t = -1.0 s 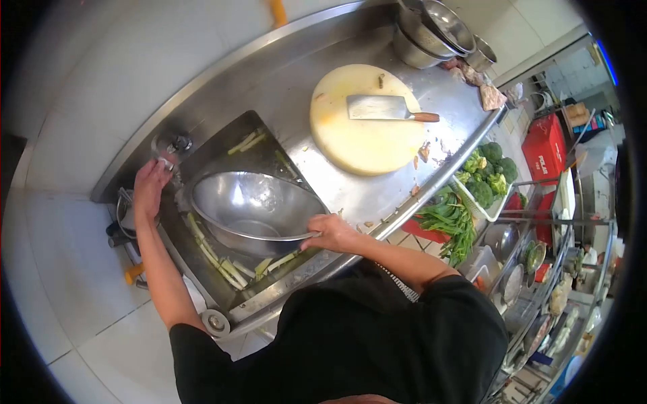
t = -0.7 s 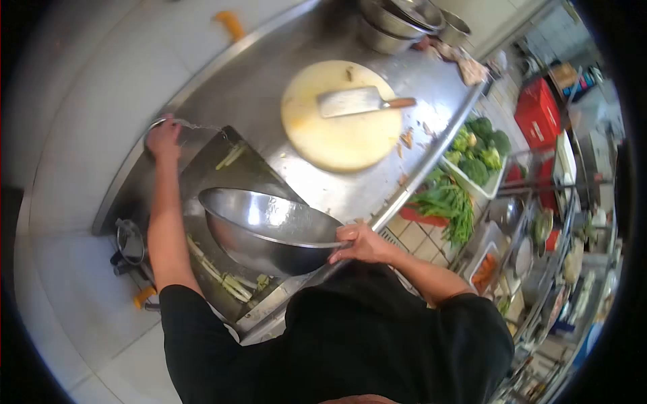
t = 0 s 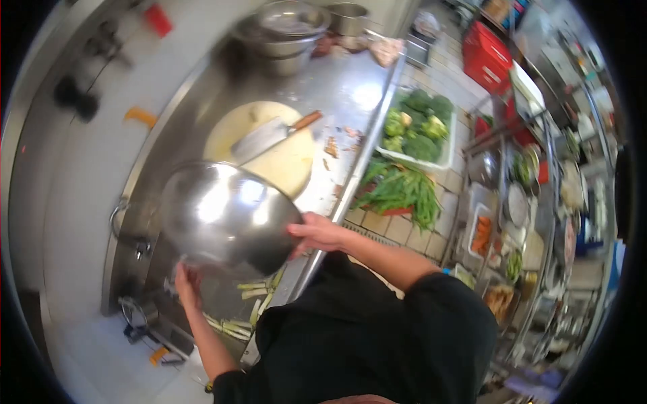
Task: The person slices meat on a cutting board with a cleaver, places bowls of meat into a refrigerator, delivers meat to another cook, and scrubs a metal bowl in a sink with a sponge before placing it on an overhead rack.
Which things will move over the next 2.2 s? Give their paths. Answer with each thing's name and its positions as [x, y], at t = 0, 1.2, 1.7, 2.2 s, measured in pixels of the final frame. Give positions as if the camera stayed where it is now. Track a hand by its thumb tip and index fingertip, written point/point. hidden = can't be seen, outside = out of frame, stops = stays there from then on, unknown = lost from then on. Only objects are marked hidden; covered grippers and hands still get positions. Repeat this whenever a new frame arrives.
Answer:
right hand: [288, 226]/[279, 228] [251, 250]/[251, 252] [309, 190]/[308, 190] unknown

